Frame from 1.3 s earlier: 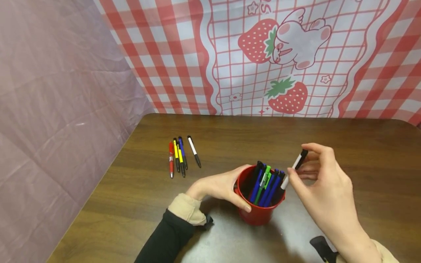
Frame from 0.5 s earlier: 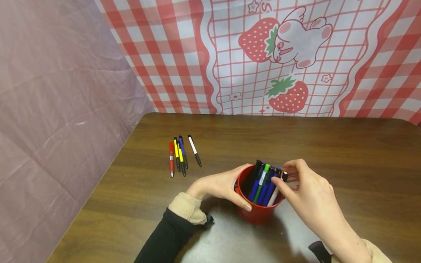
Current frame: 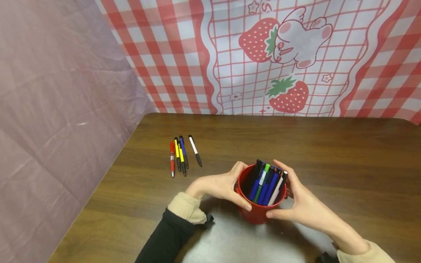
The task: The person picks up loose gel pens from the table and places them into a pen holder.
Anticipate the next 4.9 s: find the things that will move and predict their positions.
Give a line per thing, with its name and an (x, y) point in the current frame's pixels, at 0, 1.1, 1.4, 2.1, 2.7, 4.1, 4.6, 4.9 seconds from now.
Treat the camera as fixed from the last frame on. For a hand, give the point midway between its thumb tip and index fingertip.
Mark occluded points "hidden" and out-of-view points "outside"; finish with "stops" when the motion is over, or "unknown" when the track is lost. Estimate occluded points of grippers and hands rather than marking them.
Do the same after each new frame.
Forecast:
white pen with black ends: (195, 150) hidden hidden (202, 141) (231, 146) (257, 161) (261, 163) (254, 175)
left hand: (256, 188) (203, 138) (200, 136) (202, 125) (227, 134) (261, 166) (263, 169) (245, 149)
right hand: (272, 186) (270, 194) stops

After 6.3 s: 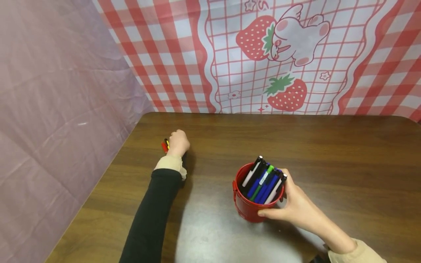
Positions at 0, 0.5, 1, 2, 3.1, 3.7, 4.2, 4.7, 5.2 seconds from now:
blue pen: hidden (192, 135) (216, 141) (243, 164) (243, 168) stops
yellow pen with black ends: (179, 156) (179, 156) (179, 156) (179, 156) (179, 156) (182, 153) (184, 152) (200, 134) (226, 143)
left hand: (187, 138) (195, 129) (223, 126) (251, 165) (203, 135) (182, 152) (186, 156) (204, 139) (233, 147)

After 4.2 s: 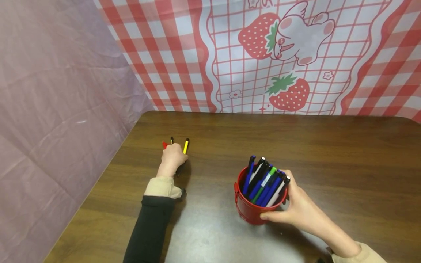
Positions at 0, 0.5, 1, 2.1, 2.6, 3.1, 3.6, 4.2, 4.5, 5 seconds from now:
yellow pen with black ends: (184, 152) (201, 135) (229, 145) (247, 180) stops
yellow pen with black ends: (172, 141) (172, 141) (172, 141) (172, 141) (172, 141) (179, 153) (178, 151) (198, 137) (221, 148) (243, 170)
left hand: (187, 156) (206, 139) (235, 149) (247, 161) (196, 136) (182, 145) (181, 145) (199, 130) (223, 139) (246, 159)

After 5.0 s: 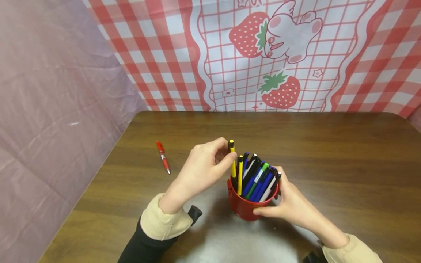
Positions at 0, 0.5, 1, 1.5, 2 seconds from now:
red pen: (163, 158) (163, 158) (163, 158) (163, 157) (163, 142)
left hand: (237, 155) (238, 168) (194, 139) (170, 156) (169, 146)

